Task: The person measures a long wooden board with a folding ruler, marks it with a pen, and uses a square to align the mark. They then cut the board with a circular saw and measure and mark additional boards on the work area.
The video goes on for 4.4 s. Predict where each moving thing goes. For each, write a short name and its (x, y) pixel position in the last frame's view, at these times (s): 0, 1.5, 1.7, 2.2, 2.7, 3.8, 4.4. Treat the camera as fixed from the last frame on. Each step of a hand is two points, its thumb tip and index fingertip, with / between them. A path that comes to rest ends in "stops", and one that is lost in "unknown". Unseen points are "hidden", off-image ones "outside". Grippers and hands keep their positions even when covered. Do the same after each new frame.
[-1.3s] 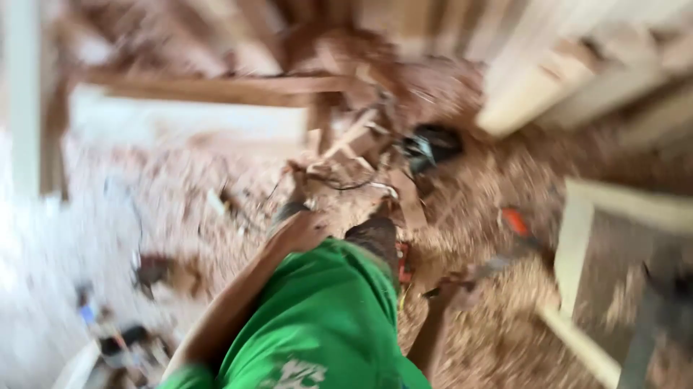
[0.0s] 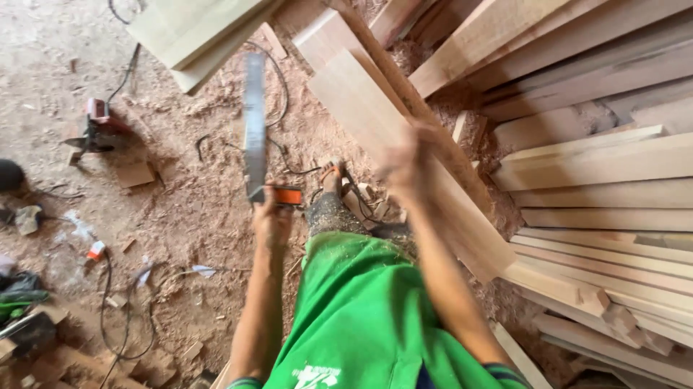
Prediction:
steel try square with orange handle: (257, 151) (410, 142) (412, 132) (411, 126) (411, 127) (428, 113) (420, 123)
black pen: hidden (452, 201) (454, 201) (455, 194) (454, 193) (417, 133) (379, 151)
wide pale wooden board: (409, 168) (432, 167) (432, 166) (430, 164) (426, 163) (432, 164) (432, 164)
left hand: (267, 189)/(271, 181) (397, 185)/(394, 178) (398, 169)/(397, 166) (398, 164)/(395, 159) (395, 163)/(396, 160) (398, 163)/(395, 158) (400, 158)/(400, 149)
right hand: (387, 147)/(412, 121) (452, 182)/(458, 171) (454, 180)/(461, 171) (455, 177)/(461, 168) (454, 176)/(459, 167) (394, 136)/(392, 141) (369, 159)/(368, 159)

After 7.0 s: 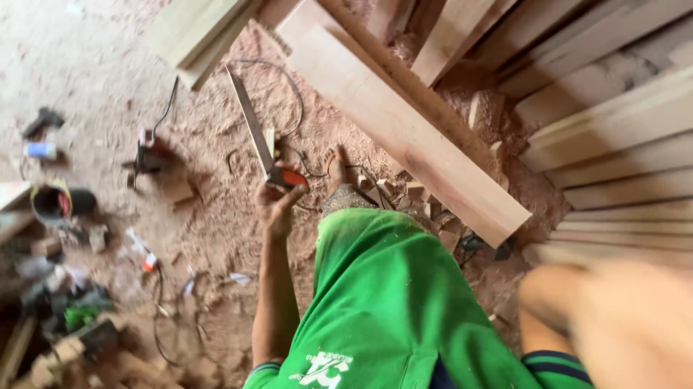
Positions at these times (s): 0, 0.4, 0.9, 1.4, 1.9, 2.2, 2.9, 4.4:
steel try square with orange handle: (258, 138) outside outside outside outside outside outside hidden
wide pale wooden board: (406, 135) (410, 153) (416, 167) (454, 158) (419, 152) (412, 167) (408, 173) (449, 163)
black circular saw: (484, 247) (484, 247) (484, 247) (484, 247) (484, 247) (484, 247) (485, 263) (468, 267)
left hand: (302, 186)/(288, 169) (250, 9)/(249, 6) (304, 36)/(300, 39) (449, 177)/(456, 141) (437, 198)/(478, 137) (434, 201)/(475, 143) (430, 185)/(466, 133) (494, 207)/(501, 153)
right hand: (599, 318)/(660, 240) (383, 151)/(411, 113) (404, 169)/(446, 142) (447, 183)/(477, 181) (460, 279)/(468, 271) (475, 234)/(481, 229) (482, 261)/(490, 242) (480, 331)/(483, 333)

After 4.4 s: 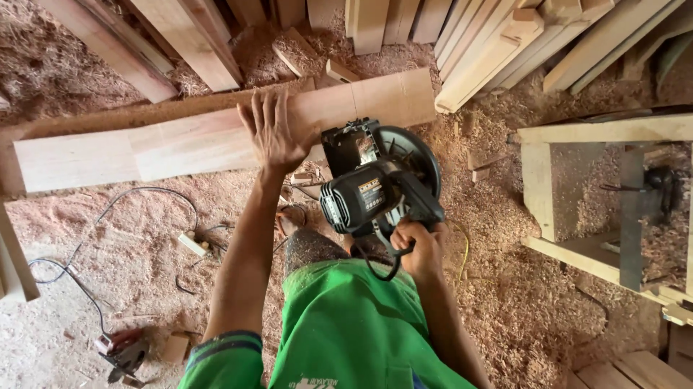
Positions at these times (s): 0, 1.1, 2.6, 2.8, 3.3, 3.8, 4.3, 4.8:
wide pale wooden board: (284, 125) (300, 125) stops
black circular saw: (379, 179) (364, 209) (364, 199) (362, 197) (360, 191) (358, 189) (357, 184) (356, 180)
left hand: (320, 127)/(278, 85) (317, 143)/(280, 99) (320, 146)/(284, 103) (321, 146)/(286, 103) (320, 147)/(285, 104) (317, 142)/(285, 106) (316, 137)/(285, 107) (313, 132)/(285, 104)
right hand: (404, 226)/(404, 226) (392, 234)/(395, 228) (395, 222)/(398, 214) (394, 219)/(397, 210) (392, 209)/(396, 200) (390, 203)/(392, 192) (388, 193)/(390, 181) (385, 182)/(389, 170)

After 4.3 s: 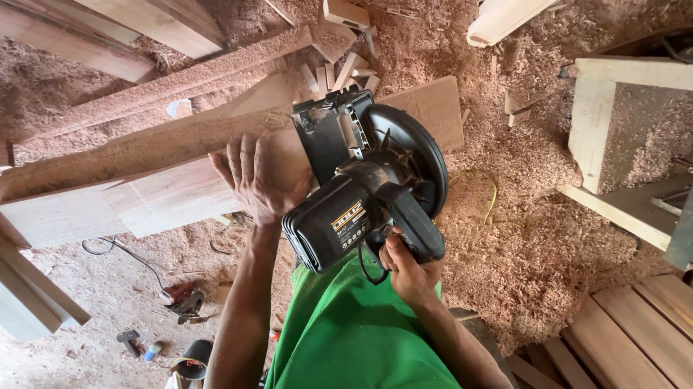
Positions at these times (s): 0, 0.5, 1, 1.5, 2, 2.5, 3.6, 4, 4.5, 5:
wide pale wooden board: (288, 158) (287, 154) (285, 153) (275, 154) (236, 179) (233, 167) (229, 172) (233, 159) (244, 153) (223, 183)
black circular saw: (365, 179) (362, 174) (357, 171) (342, 157) (374, 76) (480, 109) (423, 91) stops
left hand: (306, 165)/(264, 132) (301, 161)/(262, 132) (300, 156)/(263, 131) (293, 157)/(256, 133) (287, 148)/(246, 126) (293, 152)/(249, 131) (283, 154)/(253, 129) (289, 138)/(255, 109) (152, 182)/(114, 176) (140, 226)/(122, 216)
right hand: (392, 240)/(394, 229) (388, 233)/(391, 222) (384, 228)/(387, 222) (368, 214)/(370, 206) (404, 153)/(413, 132) (444, 88)/(456, 68) (351, 211)/(342, 208) (359, 104)/(357, 106) (333, 84)/(361, 68) (342, 167)/(347, 159)

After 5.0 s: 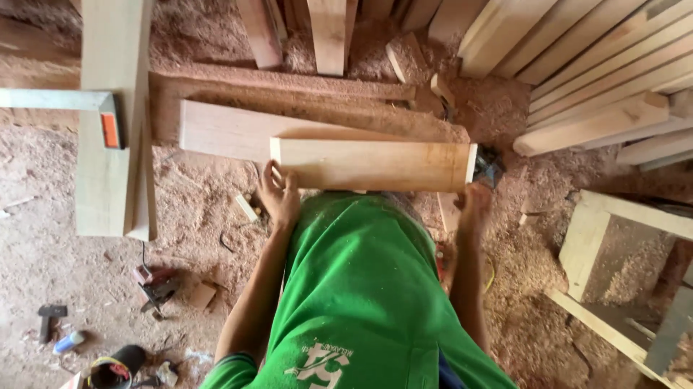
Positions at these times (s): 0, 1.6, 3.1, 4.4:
wide pale wooden board: (372, 164) (343, 149) (382, 159) (382, 159)
left hand: (286, 171)/(269, 158) (246, 123)/(218, 107) (448, 221)/(428, 214) (245, 164)/(245, 162)
right hand: (472, 186)/(471, 183) (516, 250)/(518, 247) (479, 232)/(472, 227) (479, 184)/(469, 187)

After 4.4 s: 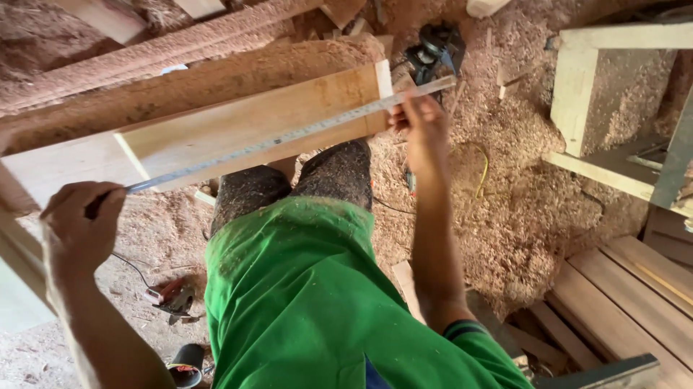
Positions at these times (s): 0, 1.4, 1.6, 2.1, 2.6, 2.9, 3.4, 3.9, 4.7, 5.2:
tape measure: (254, 147) (258, 146) (259, 145) (261, 140) (261, 138) (261, 138) (261, 137) (263, 137) (269, 139) (269, 140)
left hand: (116, 193)/(118, 190) (102, 189)/(101, 188) (102, 187)/(101, 187) (102, 181)/(99, 183) (100, 179)/(99, 182) (102, 177)/(100, 180) (100, 179)/(98, 181) (109, 175)/(101, 176) (118, 192)/(94, 193) (114, 192)/(91, 194)
right hand: (409, 96)/(400, 103) (383, 109)/(379, 130) (382, 109)/(380, 131) (382, 106)/(379, 125) (382, 101)/(378, 119) (382, 102)/(377, 115) (382, 100)/(377, 116) (380, 102)/(378, 124) (360, 107)/(378, 115) (354, 110)/(371, 111)

